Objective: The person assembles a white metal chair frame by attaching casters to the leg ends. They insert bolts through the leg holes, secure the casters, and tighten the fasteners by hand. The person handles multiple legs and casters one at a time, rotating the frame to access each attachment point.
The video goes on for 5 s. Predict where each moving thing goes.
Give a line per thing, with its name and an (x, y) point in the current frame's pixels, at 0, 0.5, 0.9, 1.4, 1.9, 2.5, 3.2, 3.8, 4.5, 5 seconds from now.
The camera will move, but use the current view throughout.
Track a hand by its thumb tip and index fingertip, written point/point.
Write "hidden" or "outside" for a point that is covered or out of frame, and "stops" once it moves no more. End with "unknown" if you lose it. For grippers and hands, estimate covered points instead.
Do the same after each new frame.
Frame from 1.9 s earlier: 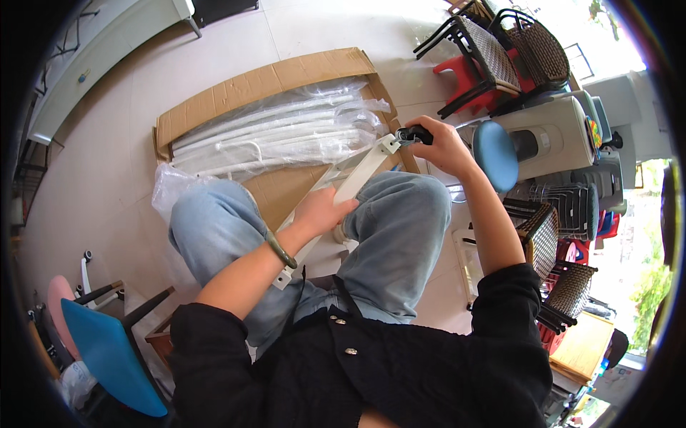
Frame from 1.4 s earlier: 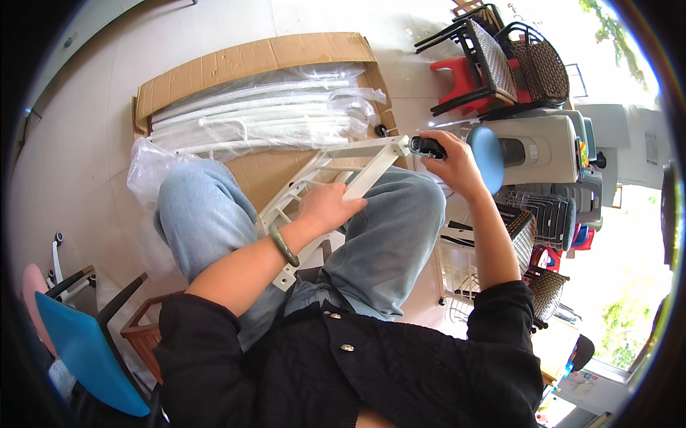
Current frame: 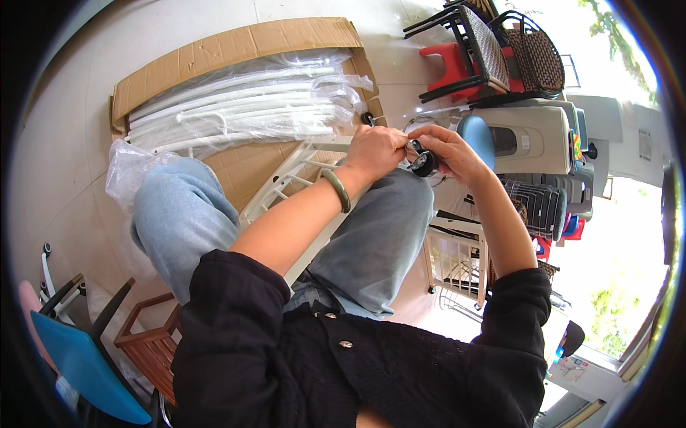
white metal frame panel: (305, 187) (313, 178) (319, 210) (315, 181) (299, 102) (259, 196) (240, 200) stops
black swivel caster: (422, 160) (413, 164) (414, 159) (476, 174) (455, 207) (416, 270) (381, 266) (385, 250) (379, 271) (386, 249)
left hand: (405, 151)/(401, 148) (387, 146)/(379, 133) (351, 152)/(347, 137) (376, 117)/(370, 106) (291, 67)/(305, 39) (258, 177)/(271, 174) (269, 202)/(267, 196) (267, 198)/(264, 192) (273, 203)/(272, 193) (274, 201)/(269, 192)
right hand: (422, 135)/(410, 139) (410, 145)/(400, 140) (408, 142)/(399, 137) (484, 157)/(476, 141) (469, 184)/(470, 171) (401, 245)/(389, 244) (373, 245)/(354, 254) (365, 238)/(348, 223) (357, 265)/(346, 242) (362, 257)/(350, 226)

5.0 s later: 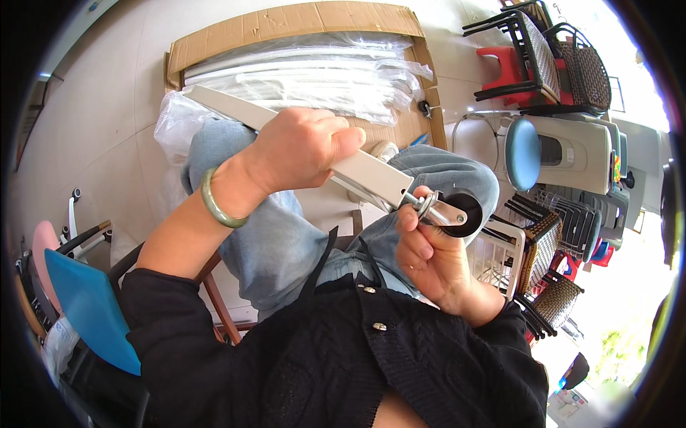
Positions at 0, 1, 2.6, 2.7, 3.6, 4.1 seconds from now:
white metal frame panel: (316, 148) (311, 139) (282, 145) (281, 145) (287, 144) (287, 144)
black swivel caster: (450, 213) (444, 182) (409, 181) (408, 185) (416, 178) (414, 176)
left hand: (344, 155)/(344, 143) (329, 152)/(334, 134) (368, 181)/(378, 157) (368, 182)/(377, 158) (374, 190)/(385, 161) (375, 188)/(390, 170)
right hand: (427, 217)/(419, 187) (426, 193)/(409, 167) (396, 181)/(383, 166) (396, 183)/(383, 169) (396, 187)/(389, 168) (399, 185)/(394, 186)

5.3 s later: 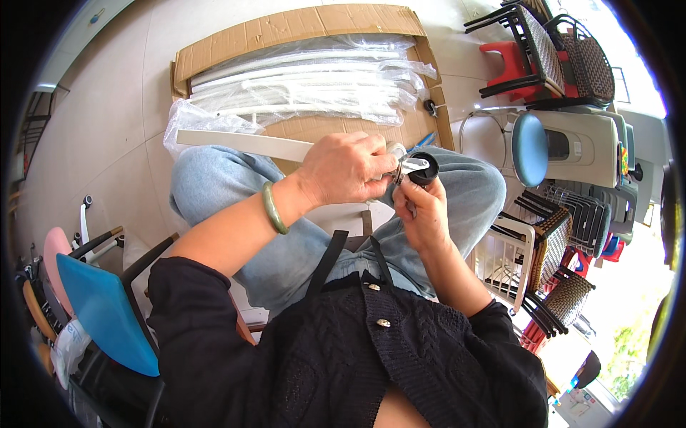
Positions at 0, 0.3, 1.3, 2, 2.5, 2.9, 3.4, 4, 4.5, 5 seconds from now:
white metal frame panel: (289, 150) (289, 147) (284, 145) (285, 144) (284, 141) (285, 138) (279, 133) (273, 124) (273, 125) (261, 117)
black swivel caster: (418, 168) (417, 173) (412, 174) (406, 172) (405, 194) (406, 191) (400, 196) (402, 183) (413, 145) (389, 193)
small flat metal wrench: (412, 209) (412, 211) hidden hidden hidden hidden hidden hidden (385, 202) (402, 195)
left hand: (384, 179)/(384, 168) (390, 185)/(395, 162) (390, 188)/(397, 161) (387, 192)/(388, 167) (379, 188)/(380, 157) (372, 184)/(373, 161) (362, 196)/(366, 167) (365, 187)/(365, 144) (367, 159)/(362, 127) (335, 178)/(339, 154)
right hand: (405, 176)/(403, 172) (401, 177)/(402, 179) (415, 192)/(431, 164) (413, 182)/(397, 176) (396, 174)/(389, 171) (397, 184)/(384, 182) (392, 200)/(383, 173) (382, 184)/(373, 168) (400, 152)/(385, 139) (382, 190)/(357, 183)

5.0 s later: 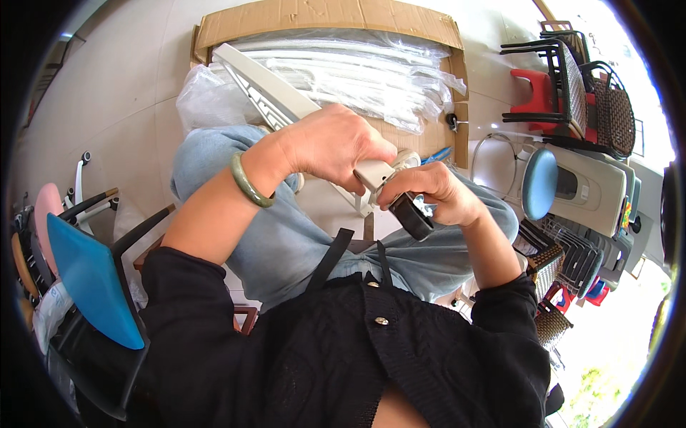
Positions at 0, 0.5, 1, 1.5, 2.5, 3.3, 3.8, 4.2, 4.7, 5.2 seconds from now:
white metal frame panel: (292, 107) (297, 120) (328, 119) (322, 128) (316, 125) (317, 126) (317, 126) (316, 128) stops
black swivel caster: (412, 215) (440, 180) (463, 149) (435, 159) (434, 156) (436, 158) (438, 158) (434, 159) (432, 165) (430, 171)
small flat metal wrench: (420, 215) (432, 209) (442, 204) (449, 179) (425, 166) (426, 168) (430, 172) (428, 167) (425, 161) (425, 152)
left hand: (358, 187)/(368, 164) (382, 174)/(385, 150) (408, 150)/(412, 128) (381, 150)/(385, 136) (380, 151)/(383, 132) (382, 151)/(384, 133) (382, 152)/(386, 135) (384, 152)/(385, 138) (379, 156)/(383, 141) (376, 158)/(382, 141)
right hand: (404, 209)/(383, 199) (427, 190)/(411, 162) (454, 190)/(441, 184) (455, 172)/(453, 167) (422, 168)/(425, 172) (422, 173)/(424, 178) (426, 170)/(428, 172) (425, 171)/(430, 167) (420, 180)/(427, 163) (427, 137)/(419, 142)

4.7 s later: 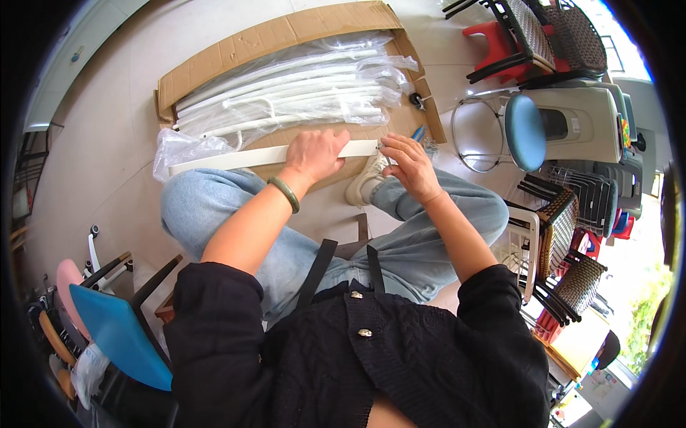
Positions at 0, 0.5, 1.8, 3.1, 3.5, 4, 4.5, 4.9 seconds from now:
black swivel caster: (394, 150) (394, 156) (390, 148) (395, 132) (396, 138) (397, 146) (390, 159) (400, 155)
small flat metal wrench: (381, 148) (382, 139) hidden (382, 147) (394, 159) (389, 156) (381, 144) (378, 149)
right hand: (383, 168)/(383, 149) (377, 125)/(375, 132) (363, 148)/(359, 131) (386, 132)/(373, 163) (387, 136)/(386, 169) (384, 169)/(390, 155) (380, 143)/(377, 134) (371, 131)/(364, 148)

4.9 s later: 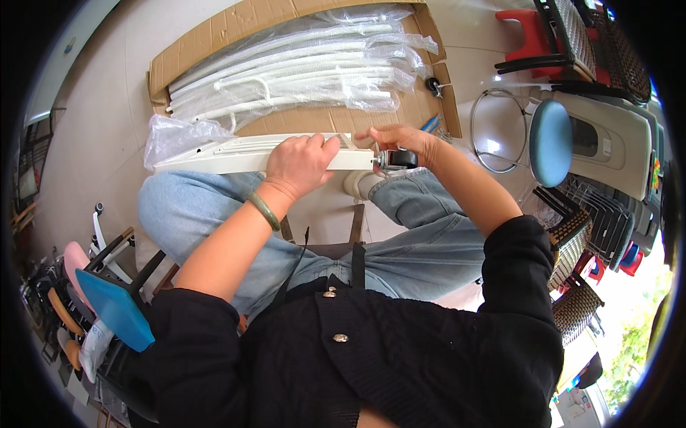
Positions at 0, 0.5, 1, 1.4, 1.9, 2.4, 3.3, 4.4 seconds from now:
small flat metal wrench: (375, 148) (374, 161) (381, 165) (384, 130) (373, 162) (384, 166) (377, 165) (383, 167)
right hand: (369, 127)/(360, 145) (374, 144)/(367, 151) (383, 167)/(376, 172) (379, 113)/(383, 118) (374, 161)/(367, 167) (385, 166)/(396, 167) (373, 173)/(369, 175) (380, 174)/(381, 175)

